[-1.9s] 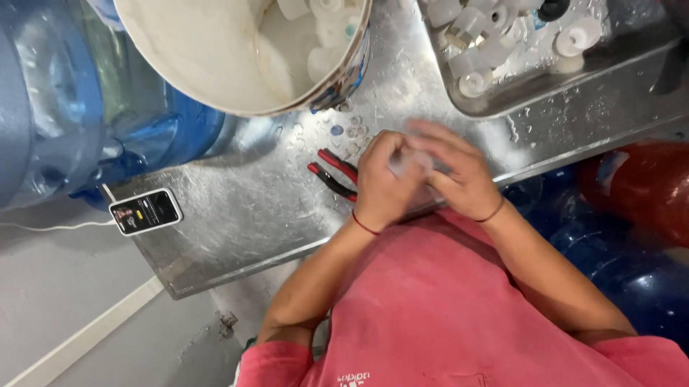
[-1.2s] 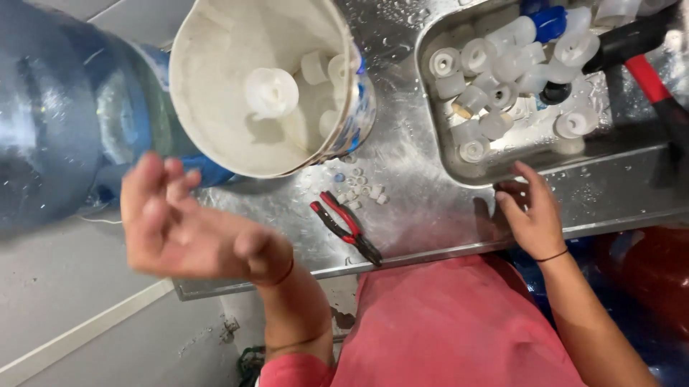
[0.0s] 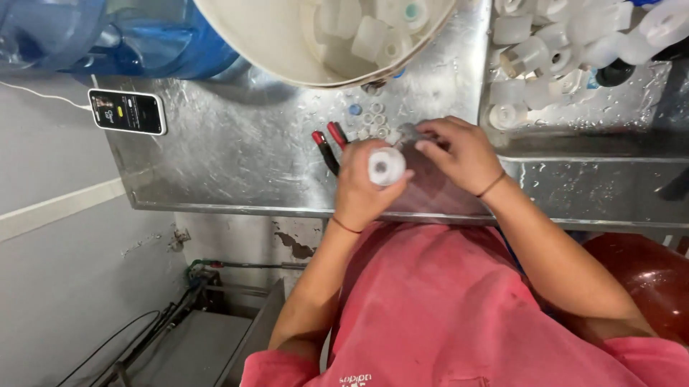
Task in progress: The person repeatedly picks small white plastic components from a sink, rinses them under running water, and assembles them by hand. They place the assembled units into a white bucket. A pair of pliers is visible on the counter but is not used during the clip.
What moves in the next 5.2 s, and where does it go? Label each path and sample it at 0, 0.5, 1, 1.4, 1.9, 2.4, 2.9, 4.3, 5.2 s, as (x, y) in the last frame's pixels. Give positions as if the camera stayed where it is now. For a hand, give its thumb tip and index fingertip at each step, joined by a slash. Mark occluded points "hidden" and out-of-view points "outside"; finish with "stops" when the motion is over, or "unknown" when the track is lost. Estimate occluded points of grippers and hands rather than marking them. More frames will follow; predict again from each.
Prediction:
translucent white bottle cap: (385, 166) (330, 162) (390, 161) (391, 178) (410, 222) outside hidden hidden hidden
translucent white bottle cap: (538, 91) (538, 91) (538, 91) (538, 91) (538, 91) (538, 91) (531, 128) (368, 193) outside
small white plastic plug: (409, 133) (396, 137) (389, 182) hidden hidden hidden hidden hidden hidden
left hand: (409, 174)/(383, 143) (332, 153)/(335, 142) (387, 132)/(394, 157) (390, 152)/(399, 175) (447, 239)/(391, 226) (424, 199)/(355, 159) (507, 192)/(500, 151) (378, 160)/(391, 178) (443, 215)/(398, 176)
right hand: (421, 141)/(418, 127) (404, 139)/(401, 126) (386, 183)/(401, 167) (382, 177)/(389, 157) (488, 183)/(514, 154) (540, 145)/(547, 127) (552, 133)/(534, 128) (366, 180)/(373, 157) (539, 128)/(551, 108)

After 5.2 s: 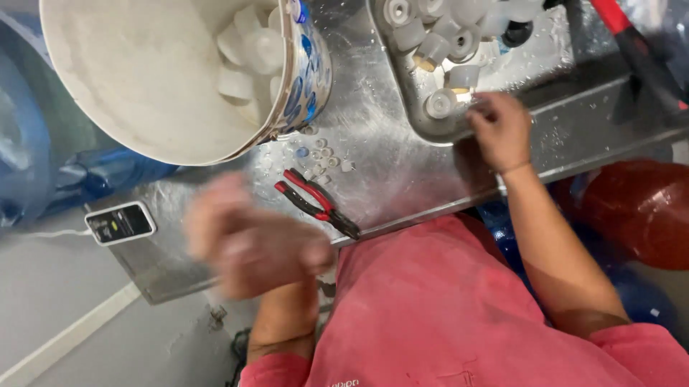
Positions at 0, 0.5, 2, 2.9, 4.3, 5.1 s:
translucent white bottle cap: (463, 77) (411, 130) (335, 215) (138, 236) hidden hidden
translucent white bottle cap: (439, 104) (439, 104) (439, 104) (439, 104) (409, 149) (320, 190)
left hand: (319, 245)/(263, 232) (420, 175)/(381, 138) (341, 185)/(352, 195) (292, 223)/(34, 297) (415, 167)/(390, 142) (304, 187)/(327, 186)
right hand: (466, 117)/(469, 97) (422, 143)/(421, 119) (330, 221)/(327, 193) (431, 188)/(431, 163) (421, 131)/(415, 138) (351, 199)/(344, 192)

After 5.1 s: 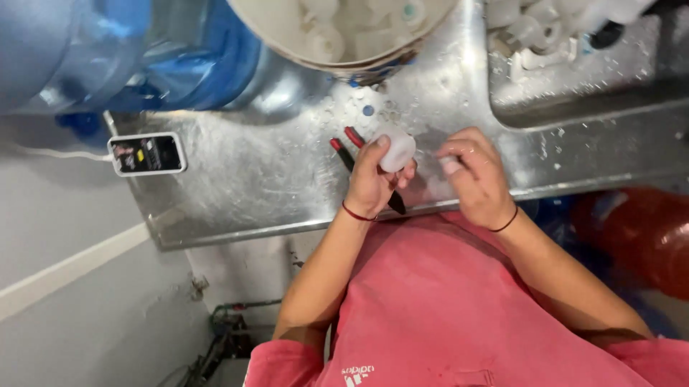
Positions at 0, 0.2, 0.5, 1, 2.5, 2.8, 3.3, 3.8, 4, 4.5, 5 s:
translucent white bottle cap: (395, 151) (432, 149) (466, 157) (513, 110) (520, 81) stops
translucent white bottle cap: hidden hidden hidden hidden (500, 114) (488, 138) (467, 151) (426, 68) outside hidden hidden
translucent white bottle cap: hidden hidden hidden hidden (616, 1) (616, 1) (616, 1) (616, 1) (616, 1) (595, 16) (443, 146)
small white plastic plug: (448, 163) (439, 167) (503, 169) (545, 172) (516, 124) (497, 136) (467, 155) hidden hidden hidden hidden
left hand: (388, 141)/(407, 146) (425, 128)/(443, 148) (492, 171)/(469, 146) (509, 127)/(517, 95) (494, 95)/(501, 114) (477, 118)/(481, 141) (462, 120)/(467, 147) (458, 111)/(381, 70) (492, 47)/outside (584, 177)/(568, 166) (471, 151)/(436, 112)
right hand: (448, 159)/(441, 150) (439, 175)/(457, 147) (498, 170)/(506, 154) (546, 173)/(548, 162) (518, 130)/(527, 116) (484, 145)/(487, 109) (504, 138)/(488, 121) (624, 201)/(561, 210) (604, 172)/(581, 176) (591, 27)/(596, 22) (467, 117)/(455, 113)

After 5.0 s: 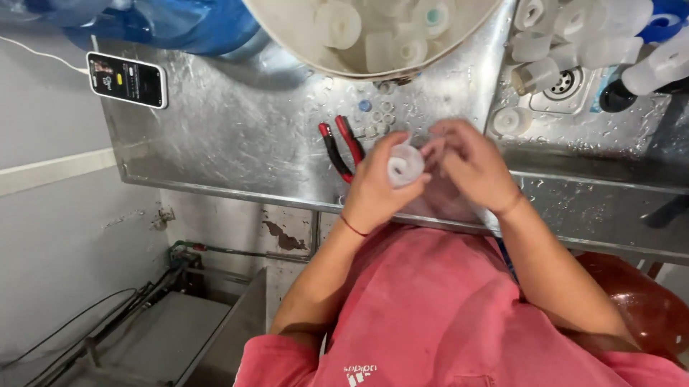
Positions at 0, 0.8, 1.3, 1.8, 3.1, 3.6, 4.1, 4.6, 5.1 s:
translucent white bottle cap: (404, 166) (356, 156) (392, 176) (425, 202) outside hidden hidden hidden hidden
translucent white bottle cap with tab: (535, 76) (535, 76) (535, 76) (535, 76) (535, 76) (535, 76) (535, 76) (528, 62) (523, 140)
small white plastic plug: hidden hidden hidden hidden hidden hidden hidden (535, 247) (586, 183)
left hand: (427, 179)/(406, 131) (344, 136)/(358, 155) (392, 151)/(398, 180) (454, 221)/(419, 205) (466, 200)/(453, 185) (401, 151)/(393, 139) (414, 123)/(410, 107) (543, 82)/(519, 64) (532, 121)/(540, 111)
right hand: (436, 144)/(427, 135) (363, 192)/(366, 180) (378, 187)/(389, 155) (456, 191)/(502, 152) unknown

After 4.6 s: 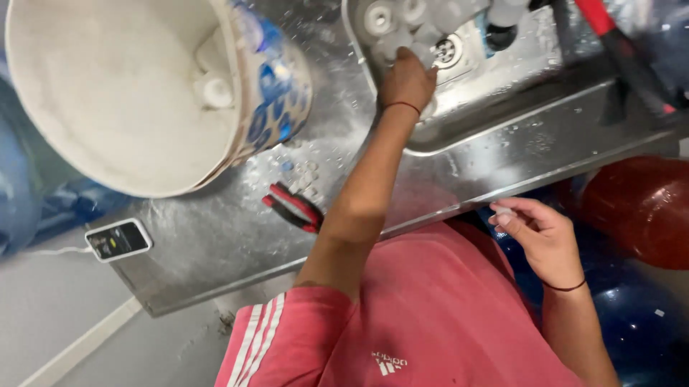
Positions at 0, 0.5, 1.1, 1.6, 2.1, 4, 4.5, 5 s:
translucent white bottle cap with tab: (418, 56) (436, 126) (416, 189) (383, 235) (388, 259) (232, 60) hidden hidden
small white plastic plug: (503, 213) (504, 138) (428, 200) hidden hidden hidden hidden hidden
left hand: (436, 67)/(408, 63) (426, 113)/(430, 100) (407, 169)/(391, 148) (369, 226)/(369, 190) (396, 300)/(352, 286) (435, 158)/(411, 139) (414, 199)/(398, 188) (388, 209)/(375, 194)
right hand: (500, 218)/(497, 204) (502, 144)/(504, 123) (420, 201)/(394, 159) (380, 248)/(369, 230) (440, 230)/(449, 188) unknown

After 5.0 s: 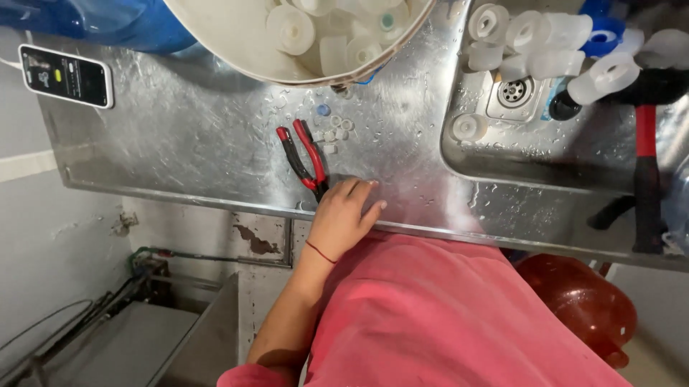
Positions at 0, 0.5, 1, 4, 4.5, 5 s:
left hand: (381, 204)/(375, 184) (333, 198)/(331, 175) (338, 215)/(335, 212) (377, 192)/(373, 186) (378, 196)/(375, 187) (366, 204)/(359, 195)
right hand: (596, 33)/(587, 22) (360, 118)/(357, 103) (406, 135)/(402, 125) outside outside unknown

